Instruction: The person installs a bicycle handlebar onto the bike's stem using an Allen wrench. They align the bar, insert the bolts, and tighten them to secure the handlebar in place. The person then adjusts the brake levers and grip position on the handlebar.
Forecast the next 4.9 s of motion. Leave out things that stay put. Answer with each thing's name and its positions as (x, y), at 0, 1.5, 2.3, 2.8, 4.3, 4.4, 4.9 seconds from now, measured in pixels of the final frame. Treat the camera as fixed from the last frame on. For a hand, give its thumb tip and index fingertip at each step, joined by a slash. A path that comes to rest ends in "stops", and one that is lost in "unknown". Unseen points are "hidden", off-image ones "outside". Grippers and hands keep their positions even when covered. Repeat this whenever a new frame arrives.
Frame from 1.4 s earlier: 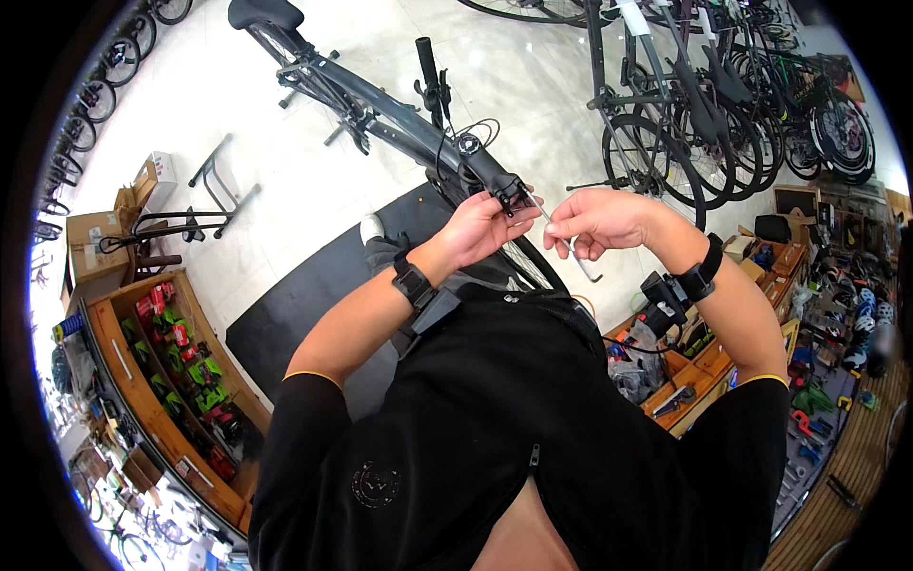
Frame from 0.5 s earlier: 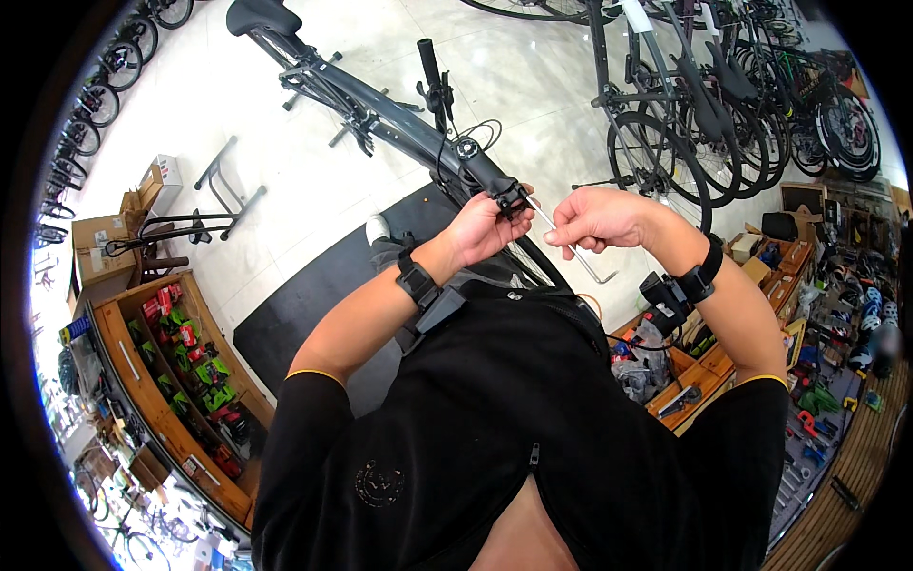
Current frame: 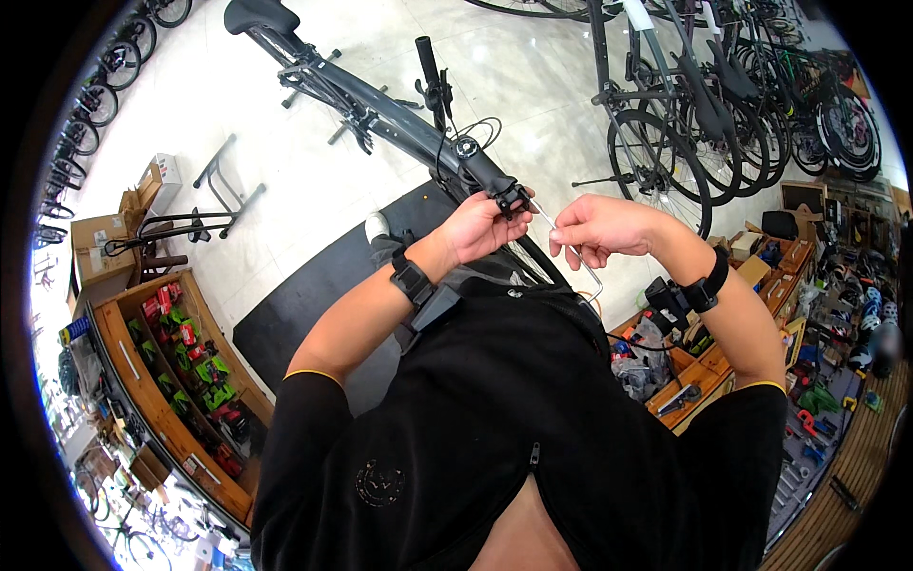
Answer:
silver Allen wrench: (566, 244) (539, 249) (537, 248) (548, 249) (537, 249) stops
left hand: (515, 199)/(531, 193) (513, 192)/(529, 189) (510, 191)/(523, 188) (512, 191)/(525, 190) (509, 183)/(523, 185) (517, 178)/(521, 187) (516, 174)/(525, 188)
right hand: (553, 236)/(559, 255) (521, 246)/(543, 259) (523, 246)/(538, 258) (530, 242)/(539, 260) (526, 251)/(544, 261) stops

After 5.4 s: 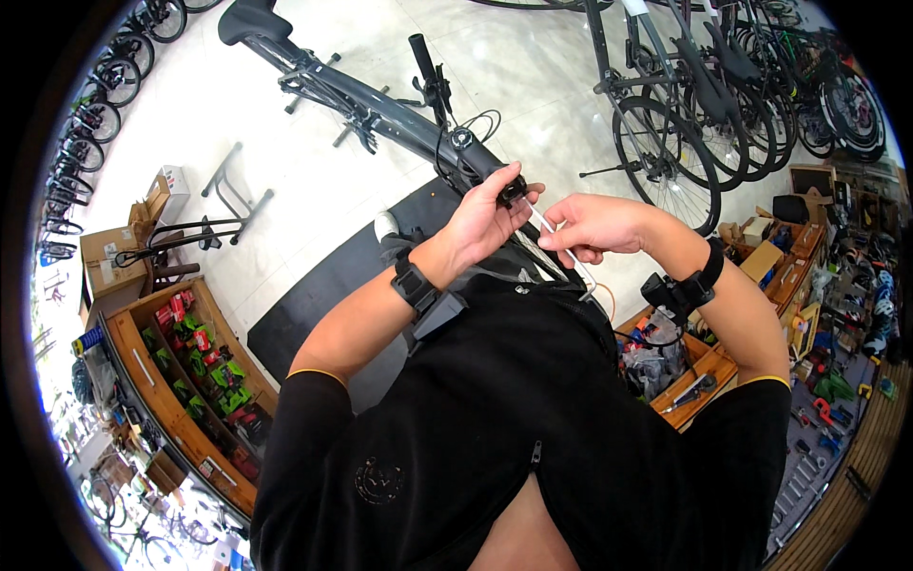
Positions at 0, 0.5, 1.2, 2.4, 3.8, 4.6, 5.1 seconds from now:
silver Allen wrench: (562, 243) (547, 250) (542, 248) (545, 253) (359, 219) (350, 212) (476, 184)
black stem faceplate: (514, 193) (513, 192) (511, 192) (513, 196) (343, 255) (334, 247) (443, 213)
left hand: (512, 165)/(522, 180) (510, 162)/(523, 181) (510, 162)/(520, 180) (509, 165)/(522, 188) (331, 225)/(373, 254) (324, 239)/(324, 241) (414, 192)/(421, 193)
right hand: (542, 241)/(555, 252) (534, 248)/(543, 265) (534, 256)/(545, 265) (527, 248)/(546, 257) (350, 251)/(357, 253) (339, 248)/(349, 249) (458, 212)/(470, 220)

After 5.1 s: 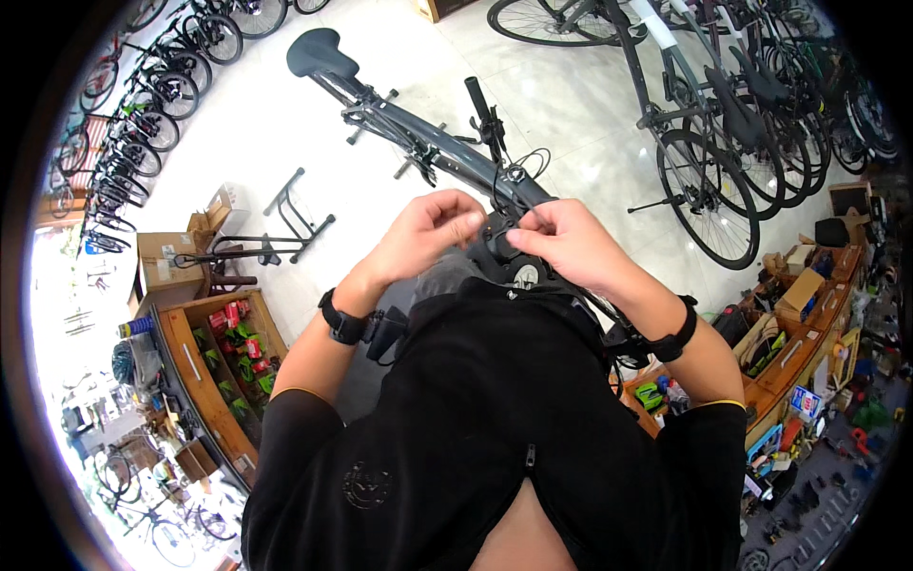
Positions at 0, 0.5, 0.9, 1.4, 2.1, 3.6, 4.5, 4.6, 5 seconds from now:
silver Allen wrench: (528, 211) (683, 212) (670, 296) (663, 332) (701, 306) (700, 208) (500, 420) (451, 429) (322, 477)
black stem faceplate: (499, 236) (646, 212) (633, 286) (627, 321) (672, 295) (684, 176) (469, 387) (425, 400) (320, 456)
black handlebar with grips and brake levers: (495, 150) (495, 150) (495, 150) (513, 128) (556, 58) (602, 47) (549, 65) (555, 68) hidden
left hand: (476, 216)/(481, 218) (459, 74)/(454, 94) (483, 84)/(475, 114) (501, 93)/(494, 103) (503, 48)/(511, 58) (481, 61)/(518, 57) (483, 7)/(490, 24) (486, 0)/(496, 14) (518, 34)/(531, 42)
right hand: (512, 234)/(522, 242) (658, 213)/(656, 224) (647, 291)/(643, 299) (638, 326)/(633, 336) (683, 298)/(678, 306) (702, 182)/(686, 179) (477, 395)/(461, 385) (427, 406)/(415, 396) (320, 463)/(316, 452)

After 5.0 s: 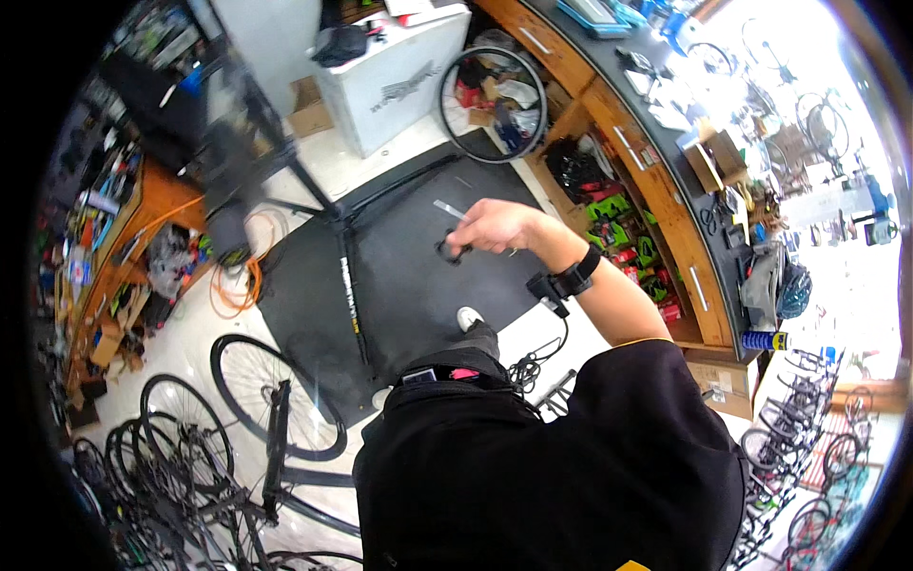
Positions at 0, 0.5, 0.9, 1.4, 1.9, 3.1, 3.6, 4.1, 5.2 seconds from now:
silver Allen wrench: (456, 213) (666, 161) (672, 155) (676, 158) (641, 149) (213, 530) outside outside (189, 506)
black stem faceplate: (452, 250) (661, 174) hidden hidden hidden hidden hidden hidden hidden
black handlebar with grips and brake levers: hidden hidden hidden hidden hidden outside outside (242, 566) (196, 496)
left hand: outside outside outside outside outside outside outside (249, 552)/(250, 558) (225, 472)/(224, 479)
right hand: (453, 240)/(461, 253) (660, 169)/(668, 177) (677, 161)/(678, 163) (679, 163)/(689, 158) (649, 148)/(652, 142) (229, 539)/(219, 525) outside outside/(244, 561) (205, 507)/(199, 497)

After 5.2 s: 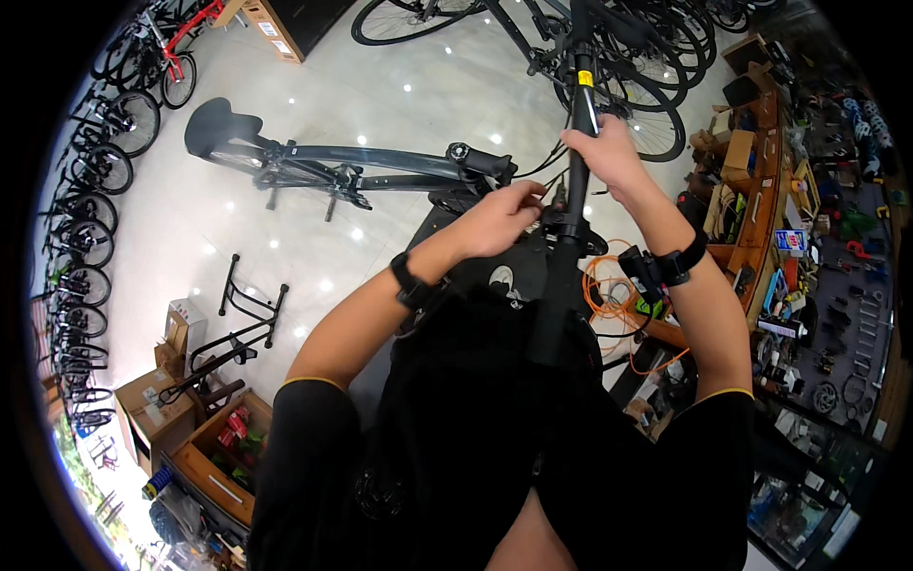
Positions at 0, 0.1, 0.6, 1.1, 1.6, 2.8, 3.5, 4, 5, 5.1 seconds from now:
silver Allen wrench: (592, 117) (583, 111) (572, 128) (562, 144) (535, 153) (568, 280) (467, 448) (355, 544) hidden hidden
black handlebar with grips and brake levers: (581, 140) (572, 138) (550, 137) (547, 158) (518, 175) (510, 174) (504, 119) (515, 117) hidden hidden
left hand: (535, 218)/(540, 187) (538, 225)/(526, 203) (493, 308)/(490, 235) (473, 326)/(477, 266) (514, 214)/(474, 163) (511, 187)/(502, 160) (525, 132)/(514, 136) (511, 137)/(530, 116) (557, 136)/(550, 110) (558, 136)/(550, 111)
right hand: (563, 132)/(577, 133) (555, 132)/(572, 133) (527, 131)/(547, 132) (539, 146)/(545, 156) (515, 157)/(526, 164) (549, 275)/(565, 275) (450, 454)/(465, 454) (350, 541)/(346, 539) (302, 570)/(299, 570) (302, 570)/(299, 570)

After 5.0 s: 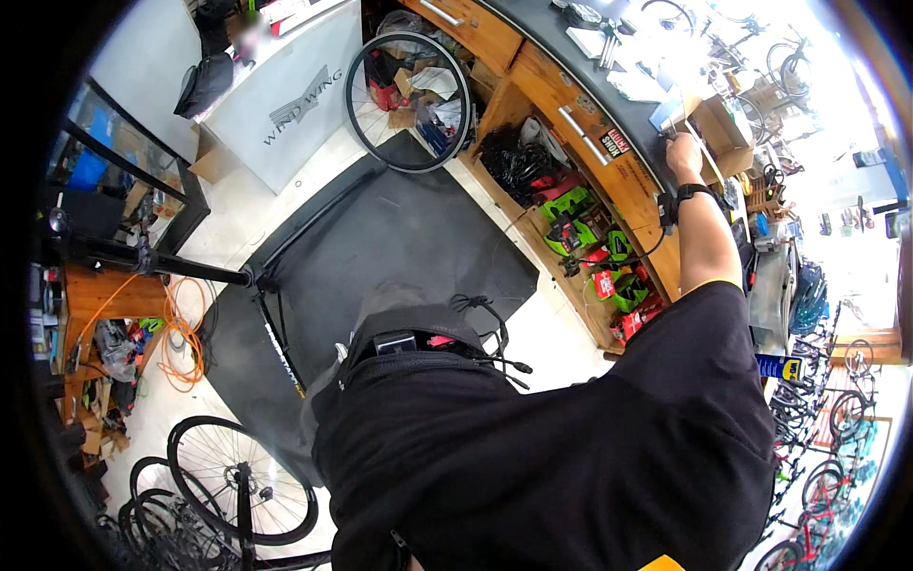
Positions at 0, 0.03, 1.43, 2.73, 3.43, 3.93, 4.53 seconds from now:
silver Allen wrench: hidden hidden (176, 461) outside outside outside outside
black stem faceplate: (668, 137) (669, 137) (195, 471) outside outside stops
right hand: (665, 140)/(669, 142) (666, 141)/(670, 142) (192, 468)/(189, 459) outside outside outside outside

